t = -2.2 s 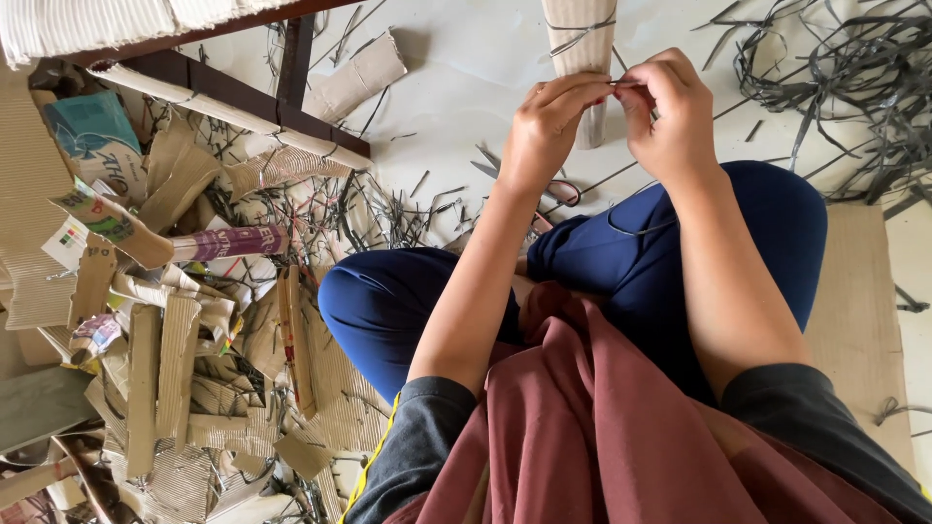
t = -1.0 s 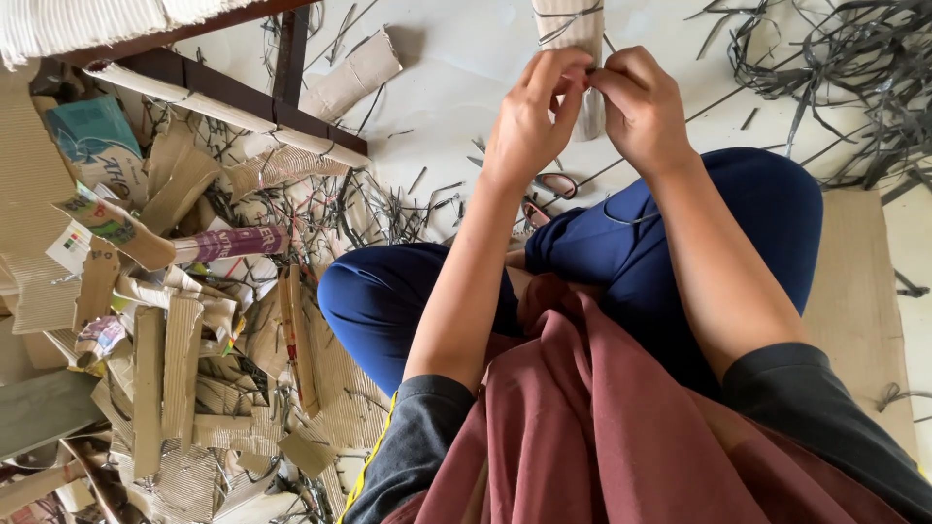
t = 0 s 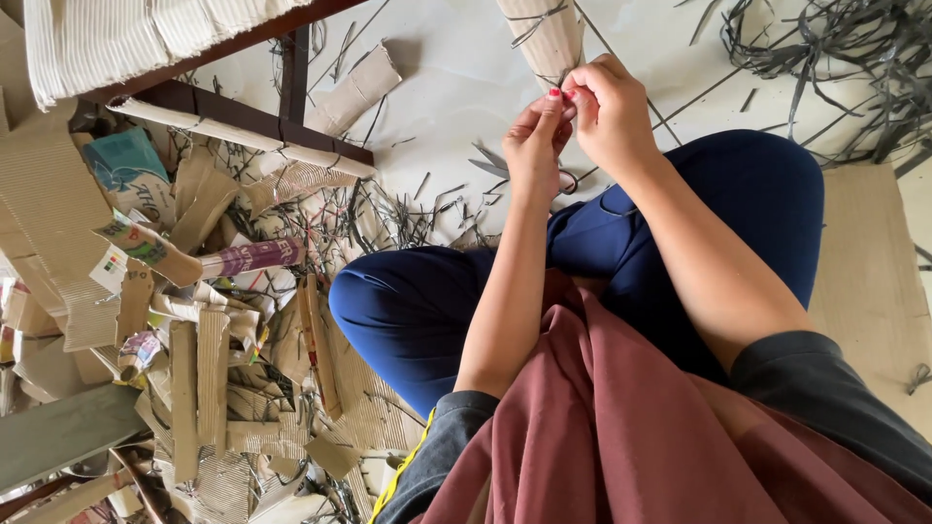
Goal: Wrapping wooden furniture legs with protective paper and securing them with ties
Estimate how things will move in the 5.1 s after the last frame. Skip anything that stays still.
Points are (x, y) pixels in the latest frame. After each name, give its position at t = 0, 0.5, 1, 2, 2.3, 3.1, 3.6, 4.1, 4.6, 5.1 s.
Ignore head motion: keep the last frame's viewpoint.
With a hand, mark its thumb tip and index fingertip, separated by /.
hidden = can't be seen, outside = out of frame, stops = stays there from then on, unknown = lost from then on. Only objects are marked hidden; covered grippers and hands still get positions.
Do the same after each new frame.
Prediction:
black and pink scissors: (504, 170) (504, 170) (504, 170) (513, 175) (551, 151) (678, 116) (688, 111) (679, 116) (667, 115) (617, 122)
thin black plastic tie: (561, 84) (556, 83) (561, 73) (519, 76) (519, 76) (540, 79) (541, 78) (546, 76) (547, 81) (560, 78)
left hand: (549, 101)/(560, 97) (530, 93)/(537, 90) (567, 88)/(568, 79) (493, 127)/(493, 114) (515, 90)/(521, 75) (557, 95)/(536, 88) (550, 102)/(528, 87) (557, 91)/(548, 78) (536, 106)/(530, 106) (552, 108)/(538, 112)
right hand: (578, 93)/(570, 92) (596, 68)/(587, 69) (571, 103)/(575, 112) (555, 186)/(565, 168) (624, 168)/(641, 140) (729, 165)/(738, 136) (741, 159)/(757, 127) (745, 163)/(745, 137) (724, 164)/(728, 140) (675, 139)/(662, 150)

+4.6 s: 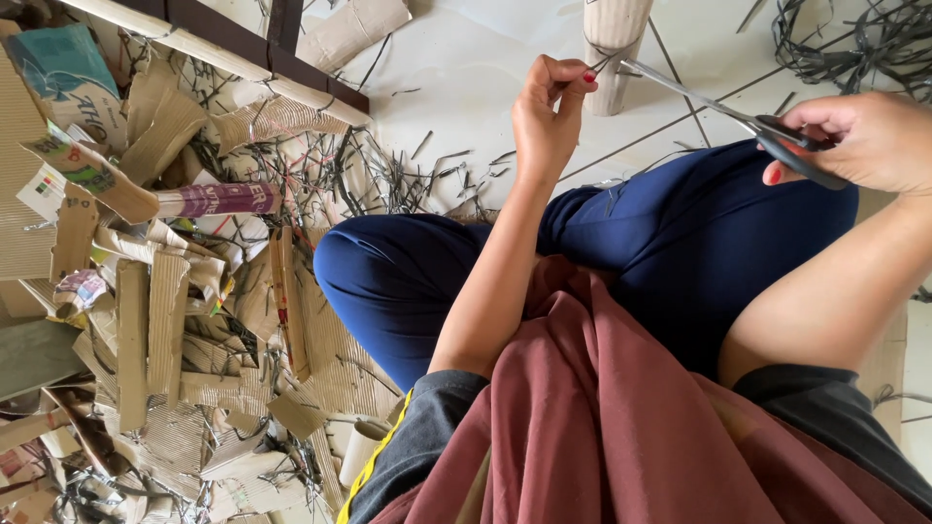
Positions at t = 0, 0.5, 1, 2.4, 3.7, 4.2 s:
black and pink scissors: (740, 118) (689, 119) (644, 126) (547, 117) stops
thin black plastic tie: (609, 54) (615, 52) (608, 24) stops
black plastic raffia strip: hidden hidden hidden hidden (370, 134) (424, 91)
left hand: (587, 81)/(581, 81) (598, 86)/(584, 87) (549, 109)/(543, 103) (453, 171)/(449, 160) (440, 145)/(442, 139) (434, 107)/(445, 123)
right hand: (766, 177)/(773, 151) (728, 144)/(709, 153) (675, 141)/(657, 154) (488, 165)/(489, 164) (374, 139)/(374, 135) (447, 86)/(458, 83)

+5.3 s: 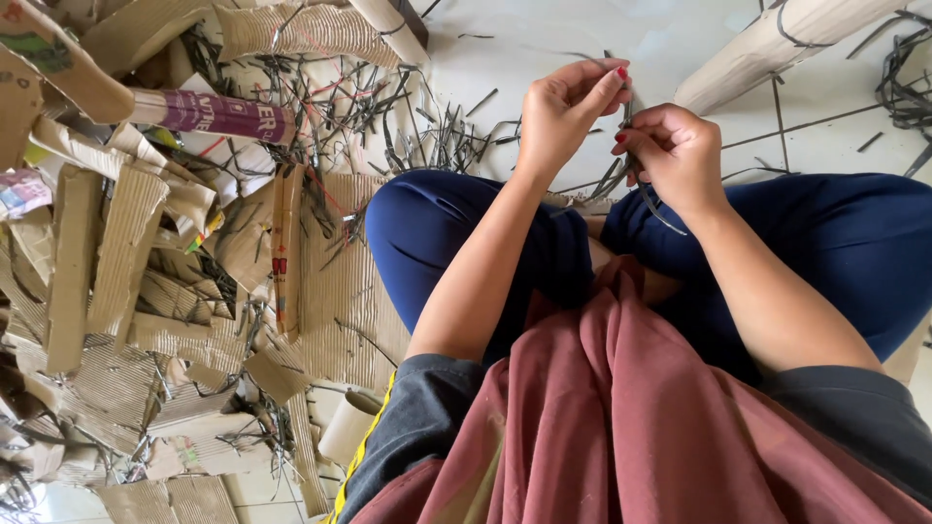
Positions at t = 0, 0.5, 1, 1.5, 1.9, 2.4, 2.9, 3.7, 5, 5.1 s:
black plastic raffia strip: (629, 116) (616, 69) (635, 119) (616, 122) (648, 105) (662, 106) (669, 111) (656, 115) (637, 110) (672, 101)
left hand: (617, 79)/(622, 72) (626, 76)/(628, 81) (616, 67)/(627, 64) (615, 67)/(619, 54) (641, 96)/(649, 89) (659, 118)/(659, 108) (662, 116)/(663, 103) (647, 122)/(647, 106) (588, 66)/(593, 58) (625, 115)/(624, 101)
right hand: (625, 135)/(628, 132) (663, 105)/(651, 95) (631, 134)/(622, 142) (628, 150)/(629, 148) (674, 142)/(659, 77) (673, 106)/(676, 92) (681, 108)/(678, 100) (666, 116)/(663, 110) (674, 105)/(676, 101) (701, 93)/(704, 92)

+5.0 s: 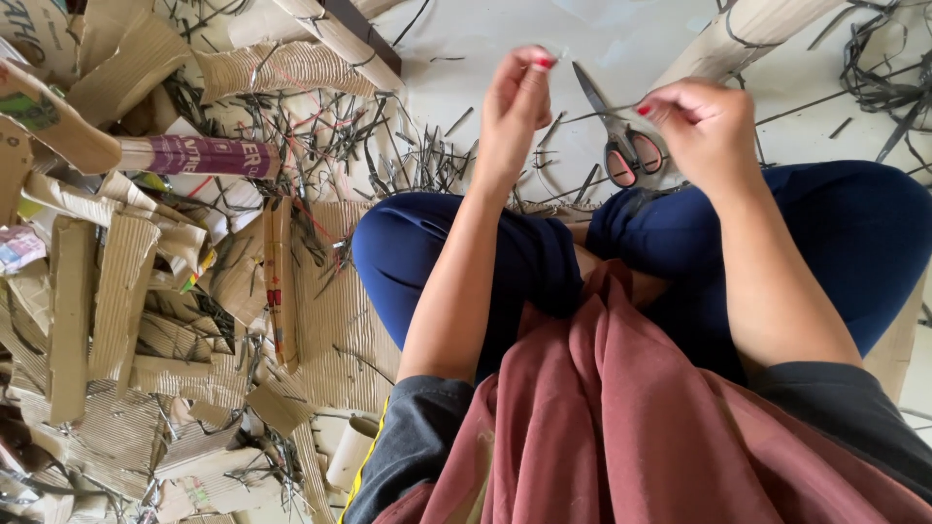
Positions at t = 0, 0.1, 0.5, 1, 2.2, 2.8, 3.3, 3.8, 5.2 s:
black plastic raffia strip: (604, 112) (638, 100) (640, 98) (573, 119) (589, 138) (575, 115) (572, 115) (575, 113) (774, 56)
left hand: (551, 74)/(556, 66) (593, 118)/(591, 105) (544, 82)/(565, 89) (466, 75)/(479, 78) (578, 120)/(585, 115) (547, 96)/(559, 92) (534, 95)/(548, 91) (529, 96)/(541, 94) (608, 99)/(610, 80)
right hand: (640, 104)/(641, 100) (665, 90)/(667, 89) (668, 122)/(673, 138) (673, 138)/(676, 142) (584, 180)/(575, 103) (598, 141)/(586, 143) (602, 142)/(588, 146) (613, 133)/(599, 134) (804, 49)/(797, 59)

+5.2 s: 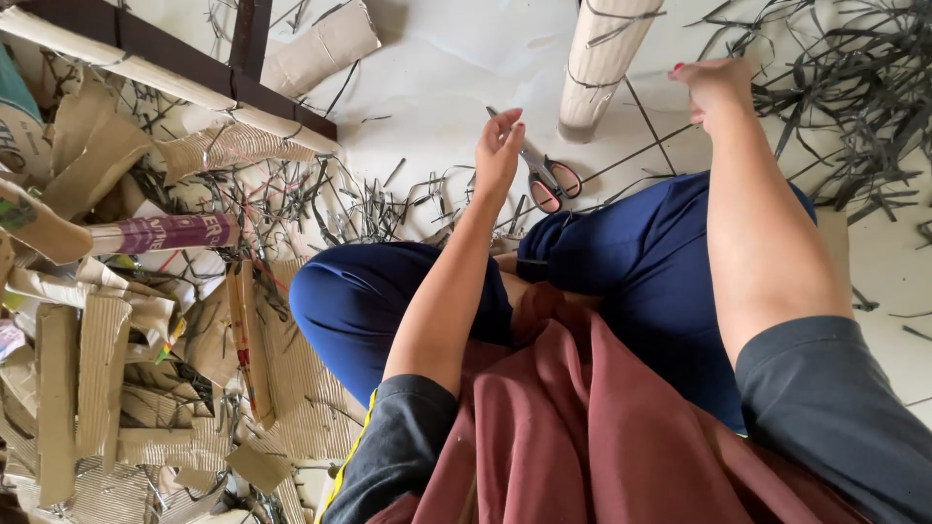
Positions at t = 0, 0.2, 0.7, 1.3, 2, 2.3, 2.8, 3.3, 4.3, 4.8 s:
black plastic raffia strip: (655, 76) (644, 70) (564, 109) (540, 125) (547, 121) (565, 143) (570, 130) (576, 137) (550, 112) (548, 123)
left hand: (518, 130)/(518, 114) (521, 137)/(518, 118) (555, 120)/(562, 96) (513, 131)/(511, 132) (506, 114)/(509, 113) (539, 128)/(551, 115) (555, 137)/(558, 131) (557, 148)/(562, 144) (550, 121)/(533, 116) (550, 142)/(535, 121)
right hand: (677, 67)/(675, 76) (658, 65)/(650, 72) (635, 85)/(632, 85) (625, 103)/(630, 108) (610, 126)/(604, 120) (581, 149)/(579, 145) (578, 154)/(583, 157) (580, 159)/(578, 157) (561, 147)/(550, 149) (560, 126)/(555, 120)

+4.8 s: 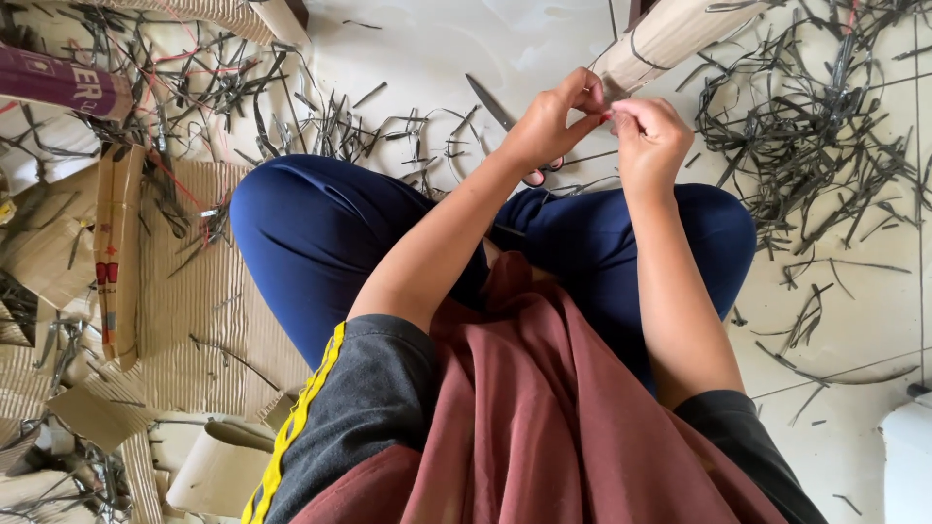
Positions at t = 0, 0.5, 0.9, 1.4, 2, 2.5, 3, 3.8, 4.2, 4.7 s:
black plastic raffia strip: (606, 108) (596, 113) (593, 119) (601, 101) (605, 101) (586, 91) (604, 94) (616, 98) stops
left hand: (596, 127)/(596, 101) (585, 119)/(587, 87) (577, 126)/(590, 131) (570, 116)/(592, 106) (583, 100)/(595, 95) (556, 94)/(565, 86) (597, 102)/(598, 95) (606, 100)/(604, 97) (608, 104)/(607, 102) (607, 109)/(606, 112)
right hand: (614, 115)/(616, 107) (607, 123)/(604, 121) (604, 128)/(598, 121) (626, 132)/(612, 128) (621, 138)/(609, 141) (639, 137)/(632, 151) (634, 135)/(627, 144) (631, 129)/(619, 130) (621, 143)/(612, 142) (663, 120)/(658, 108)

